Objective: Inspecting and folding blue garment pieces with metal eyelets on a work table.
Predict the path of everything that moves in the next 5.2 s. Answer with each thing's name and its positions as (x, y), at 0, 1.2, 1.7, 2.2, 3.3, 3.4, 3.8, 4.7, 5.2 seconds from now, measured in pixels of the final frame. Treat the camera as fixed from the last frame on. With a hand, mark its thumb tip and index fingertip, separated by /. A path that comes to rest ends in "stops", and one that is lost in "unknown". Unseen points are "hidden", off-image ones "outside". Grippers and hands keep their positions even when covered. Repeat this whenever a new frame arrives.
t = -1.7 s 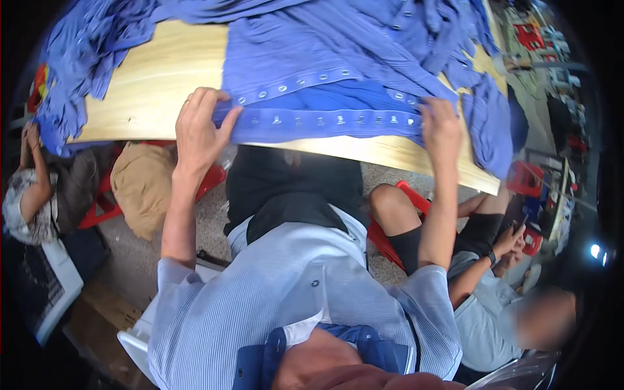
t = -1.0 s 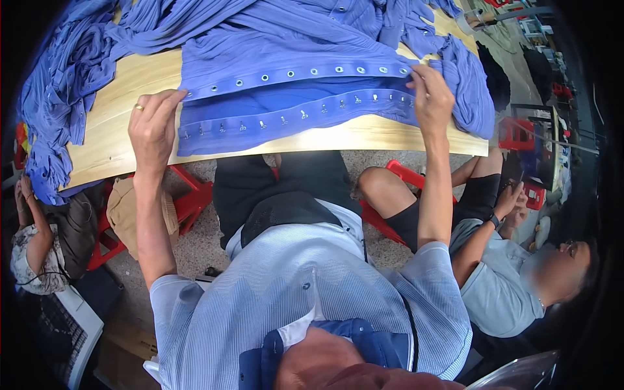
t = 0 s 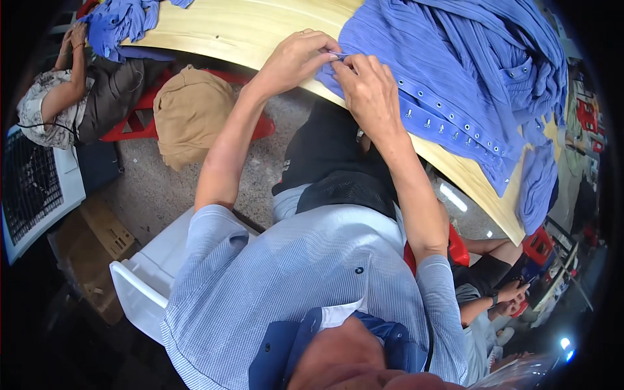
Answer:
left hand: (330, 56)/(334, 49) (328, 58)/(334, 53) (323, 58)/(331, 54) (308, 63)/(322, 56) (341, 63)/(346, 60) (341, 65)/(347, 61) (339, 66)/(349, 61) (357, 83)/(363, 73) (359, 72)/(365, 69)
right hand: (344, 78)/(338, 69) (341, 65)/(346, 63) (340, 67)/(344, 66) (349, 86)/(351, 80) (353, 71)/(357, 71) (355, 71)/(359, 71) (360, 72)/(359, 70) (369, 96)/(370, 92) (372, 83)/(377, 83)

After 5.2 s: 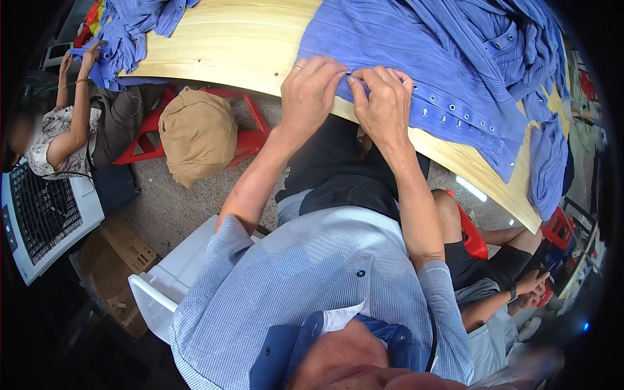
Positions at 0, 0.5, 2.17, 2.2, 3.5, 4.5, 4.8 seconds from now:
blue ribbed top with metal eyelets: (411, 64) (413, 63) (408, 67) (407, 66) (405, 63) (398, 68) (409, 69)
left hand: (336, 72)/(342, 67) (336, 76)/(344, 71) (342, 81)/(346, 74) (342, 81)/(346, 74) (340, 82)/(345, 76) (334, 98)/(346, 79) (354, 90)/(362, 79)
right hand: (352, 80)/(357, 80) (356, 79)/(357, 79) (354, 88)/(359, 88) (354, 88)/(359, 88) (353, 87)/(358, 88) (369, 110)/(370, 99) (363, 103)/(365, 94)

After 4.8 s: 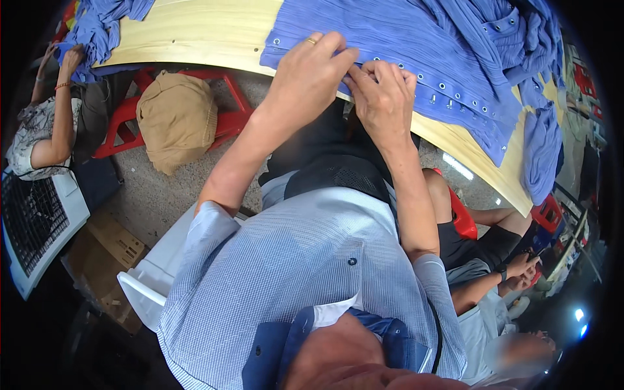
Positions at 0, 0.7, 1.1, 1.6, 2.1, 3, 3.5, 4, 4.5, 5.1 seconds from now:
blue ribbed top with metal eyelets: (400, 44) (399, 43) (394, 41) (392, 41) (391, 35) (413, 43) (405, 37) (406, 41) (412, 50) (412, 46)
left hand: (339, 66)/(347, 54) (339, 58)/(350, 46) (345, 56)/(350, 46) (345, 56)/(347, 50) (343, 58)/(348, 51) (364, 58)/(367, 55) (362, 59)/(369, 55) (361, 67)/(373, 61) (378, 74)/(387, 66) (382, 65)/(388, 62)
right hand: (348, 79)/(351, 69) (360, 76)/(355, 63) (356, 71)/(357, 65) (357, 63)/(361, 60) (362, 61)/(362, 56) (374, 74)/(377, 68) (377, 65)/(385, 62) (385, 78)/(384, 70) (397, 92)/(394, 81) (396, 73)/(403, 71)

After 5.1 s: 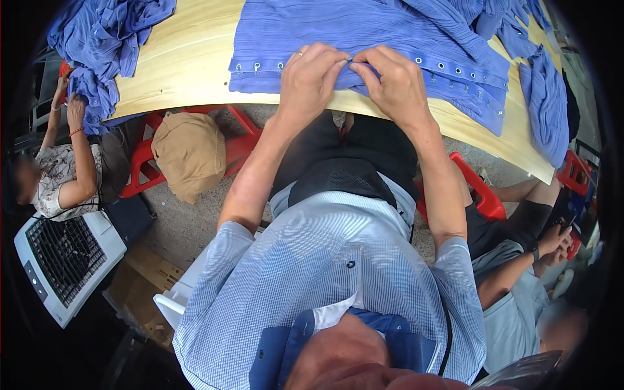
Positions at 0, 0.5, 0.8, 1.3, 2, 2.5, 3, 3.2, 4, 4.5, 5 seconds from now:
left hand: (341, 63)/(345, 58) (340, 62)/(346, 57) (343, 64)/(348, 59) (342, 63)/(346, 59) (343, 80)/(356, 69) (297, 73)/(302, 54) (252, 81)/(253, 64) (312, 73)/(309, 52) (335, 64)/(333, 54) (328, 55)/(331, 44) (323, 43)/(326, 35)
right hand: (355, 66)/(362, 62) (359, 62)/(362, 59) (359, 64)/(364, 62) (358, 64)/(364, 60) (373, 86)/(371, 77) (386, 93)/(381, 82) (374, 85)/(359, 66) (380, 95)/(373, 75) (516, 67)/(521, 72) (427, 94)/(436, 88) (392, 57)/(388, 46)

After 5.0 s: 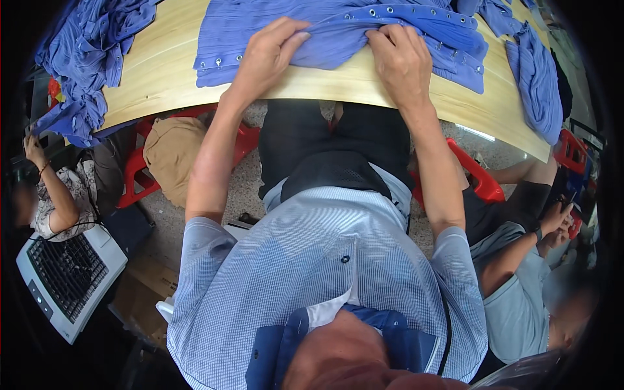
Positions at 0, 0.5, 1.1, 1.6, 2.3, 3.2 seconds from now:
blue ribbed top with metal eyelets: (336, 21) (335, 30) (350, 23) (343, 18) (328, 8) (321, 20)
left hand: (303, 36)/(305, 27) (302, 38)/(305, 27) (297, 34)/(300, 25) (297, 20)/(294, 12) (264, 41)/(256, 25) (203, 8)/outside
right hand: (374, 43)/(369, 33) (415, 84)/(410, 76) (446, 62)/(446, 55) (372, 74)/(374, 66) (343, 34)/(335, 23) (355, 70)/(358, 51)

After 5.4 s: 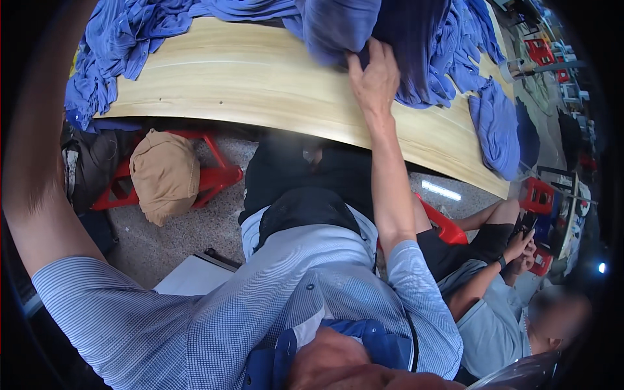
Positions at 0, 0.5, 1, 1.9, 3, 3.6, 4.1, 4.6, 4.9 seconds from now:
blue ribbed top with metal eyelets: (366, 24) (343, 38) (332, 53) (308, 70) (292, 5) (299, 76) (312, 97) (288, 92) (280, 91)
right hand: (349, 55)/(367, 39) (409, 91)/(422, 82) (467, 113)/(472, 107) (386, 102)/(403, 89) unknown

